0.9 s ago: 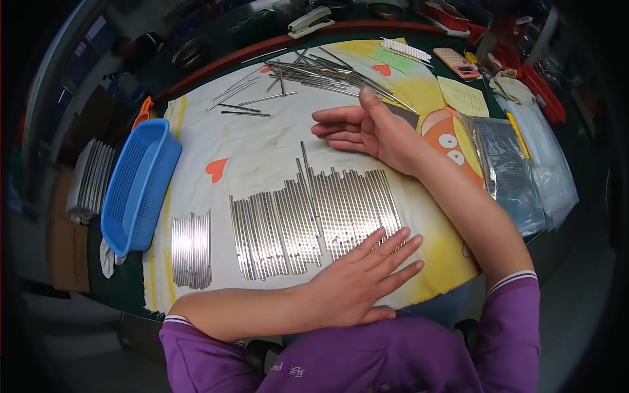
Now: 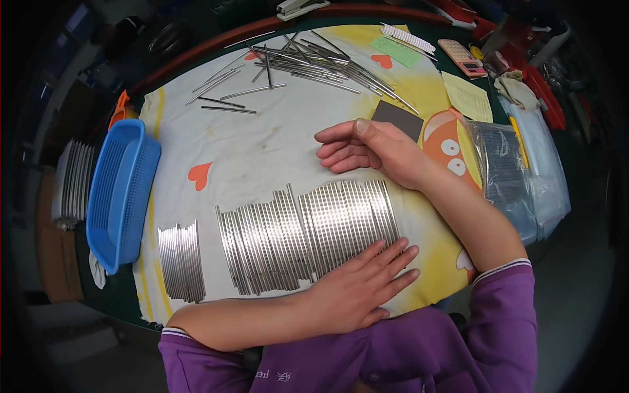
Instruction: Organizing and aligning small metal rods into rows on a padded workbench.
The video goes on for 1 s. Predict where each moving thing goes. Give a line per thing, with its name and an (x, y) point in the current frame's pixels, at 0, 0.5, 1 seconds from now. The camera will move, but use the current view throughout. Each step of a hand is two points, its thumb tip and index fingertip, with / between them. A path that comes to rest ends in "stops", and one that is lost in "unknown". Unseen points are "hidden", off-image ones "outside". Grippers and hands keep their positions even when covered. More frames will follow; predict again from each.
left hand: (385, 315)/(417, 269) (379, 294)/(411, 259) (372, 278)/(395, 243)
right hand: (359, 116)/(321, 142) (353, 181)/(352, 176) (353, 181)/(352, 176)

